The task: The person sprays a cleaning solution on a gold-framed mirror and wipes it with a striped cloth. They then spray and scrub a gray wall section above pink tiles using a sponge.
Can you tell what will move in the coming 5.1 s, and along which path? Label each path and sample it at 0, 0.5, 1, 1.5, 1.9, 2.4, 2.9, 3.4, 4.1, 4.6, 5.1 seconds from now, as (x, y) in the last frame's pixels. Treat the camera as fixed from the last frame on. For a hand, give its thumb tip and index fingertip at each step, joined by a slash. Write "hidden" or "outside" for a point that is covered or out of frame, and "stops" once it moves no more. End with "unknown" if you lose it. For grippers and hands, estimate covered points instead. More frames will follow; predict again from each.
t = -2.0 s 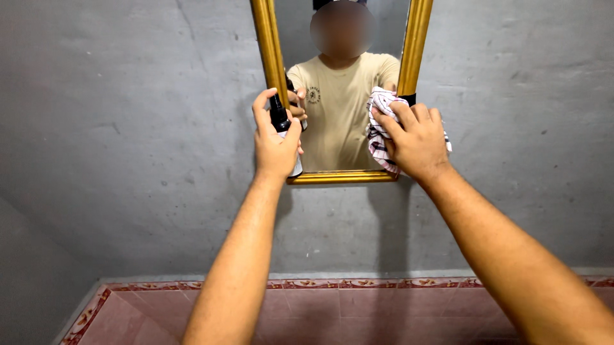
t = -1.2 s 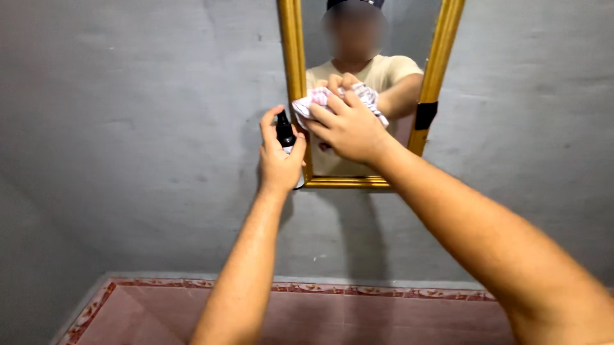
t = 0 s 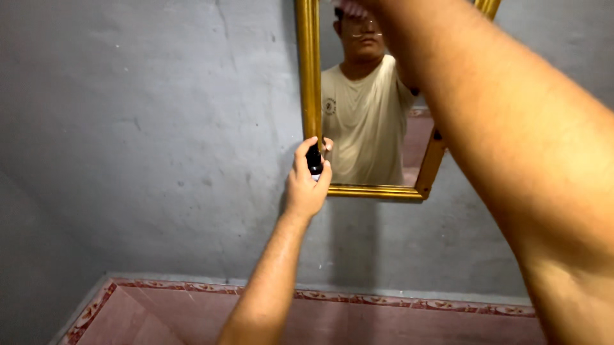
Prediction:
small spray bottle with black nozzle: (315, 172) (311, 171) (308, 172) (306, 178) (306, 182) (301, 195) (254, 213) (202, 231) (226, 219) (276, 198) (339, 193)
white striped cloth: (351, 8) (403, 31) (455, 55) (433, 116) (416, 146) (399, 173) (355, 183) (309, 198) (306, 206) (330, 205) (418, 209)
left hand: (327, 164)/(314, 139) (323, 160)/(308, 138) (322, 162)/(305, 139) (318, 169)/(303, 145) (319, 172)/(304, 146) (316, 187)/(304, 156) (268, 203)/(255, 172) (217, 222)/(202, 193) (239, 208)/(224, 184) (289, 192)/(278, 169) (354, 191)/(349, 165)

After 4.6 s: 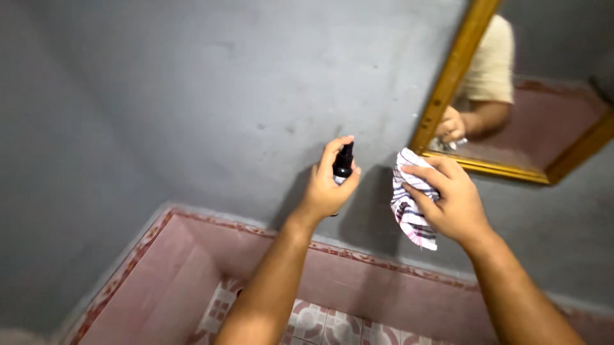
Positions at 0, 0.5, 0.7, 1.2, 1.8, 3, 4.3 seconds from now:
small spray bottle with black nozzle: (341, 174) (423, 180) (469, 201) (582, 260) outside outside outside
white striped cloth: (413, 197) (537, 222) outside outside outside outside hidden
left hand: (357, 170)/(349, 138) (444, 181)/(447, 146) (493, 204)/(501, 167) outside outside outside outside
right hand: (407, 187)/(407, 168) (538, 208)/(552, 190) outside outside outside unknown

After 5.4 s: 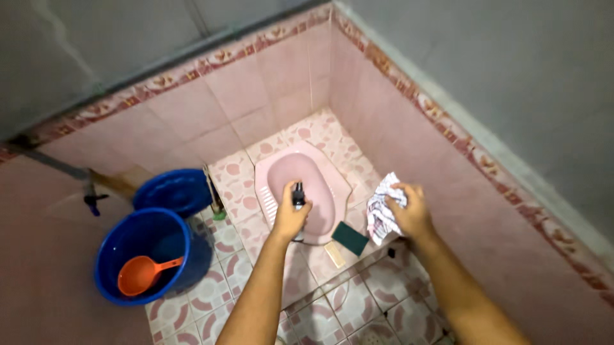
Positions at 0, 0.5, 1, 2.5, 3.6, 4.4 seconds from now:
small spray bottle with black nozzle: (298, 206) (314, 210) (323, 201) (332, 211) (332, 208) (330, 169)
small wooden scrub brush with white bristles: (335, 254) (335, 254) (335, 254) (335, 254) (347, 243) (359, 194)
left hand: (312, 204)/(301, 182) (325, 207)/(318, 185) (334, 199)/(330, 179) (342, 210)/(339, 193) (342, 207)/(338, 191) (340, 165)/(333, 147)
right hand: (387, 200)/(395, 188) (379, 199)/(384, 189) (380, 198)/(380, 190) (347, 243)/(359, 225) (346, 250)/(350, 239) (353, 192)/(354, 191)

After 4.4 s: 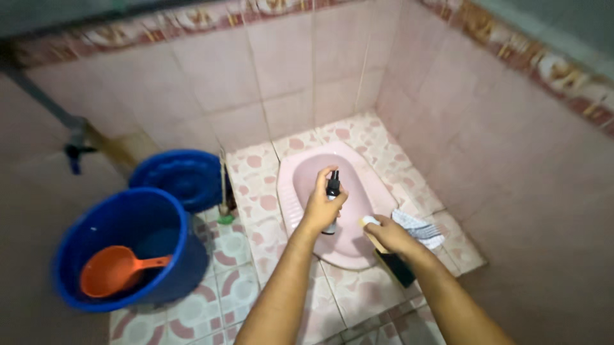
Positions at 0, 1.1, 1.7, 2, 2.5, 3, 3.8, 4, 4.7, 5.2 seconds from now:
small spray bottle with black nozzle: (331, 199) (157, 101) (10, 73) outside outside hidden hidden hidden hidden hidden
small wooden scrub brush with white bristles: (374, 234) (328, 154) (253, 97) (217, 70) (102, 116) outside hidden hidden hidden hidden
left hand: (346, 194)/(335, 168) (186, 82)/(162, 33) (36, 45)/outside outside outside unknown
right hand: (366, 228)/(366, 223) (337, 136)/(319, 142) (261, 77)/(242, 93) (216, 47)/(201, 67) (86, 86)/(80, 112) outside unknown

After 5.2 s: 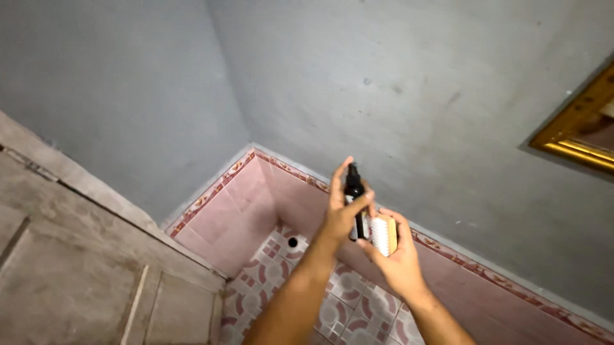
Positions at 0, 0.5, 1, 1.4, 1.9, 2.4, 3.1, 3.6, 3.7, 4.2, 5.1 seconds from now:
small spray bottle with black nozzle: (357, 202) (342, 152) (342, 140) (346, 138) (346, 132) (313, 163) (313, 169) (315, 173) stops
small wooden scrub brush with white bristles: (384, 235) (408, 256) (443, 136) (457, 125) (449, 160) (407, 87) (393, 66) (373, 114) (377, 79) (367, 126) (355, 93)
left hand: (370, 195)/(349, 159) (355, 147)/(344, 116) (352, 135)/(349, 103) (354, 131)/(351, 104) (354, 123)/(347, 96) (322, 152)/(311, 131) (323, 160)/(313, 138) (325, 163)/(316, 139) stops
right hand: (363, 244)/(380, 213) (409, 245)/(413, 230) (429, 146)/(440, 114) (441, 132)/(455, 107) (435, 169)/(441, 144) (403, 105)/(404, 87) (390, 89)/(392, 75) (387, 126)/(369, 109) (387, 98)/(375, 82) (381, 136)/(364, 123) (369, 108)/(354, 95)

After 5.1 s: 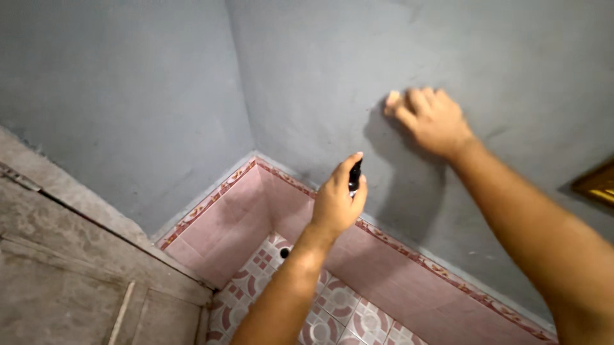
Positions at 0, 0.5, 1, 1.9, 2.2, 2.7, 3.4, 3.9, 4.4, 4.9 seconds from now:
small spray bottle with black nozzle: (353, 187) (352, 189) (352, 188) (350, 190) (350, 189) (350, 188) (345, 183) (340, 184) (344, 187) (344, 193)
small wooden scrub brush with white bristles: (395, 103) (385, 125) (407, 51) (399, 77) (383, 133) (407, 94) (454, 85) (442, 106) (435, 148) (453, 98)
left hand: (364, 178)/(358, 154) (362, 181)/(356, 155) (362, 180)/(355, 155) (361, 180)/(354, 155) (360, 180)/(354, 155) (361, 180)/(354, 155) (356, 174)/(349, 150) (350, 175)/(343, 152) (354, 180)/(348, 157) (354, 186)/(347, 163)
right hand: (409, 119)/(395, 105) (397, 136)/(383, 122) (414, 69)/(407, 55) (409, 95)/(401, 82) (394, 144)/(378, 130) (418, 114)/(405, 100) (455, 104)/(453, 87) (459, 126)/(445, 108) (454, 161)/(435, 146) (462, 119)/(452, 103)

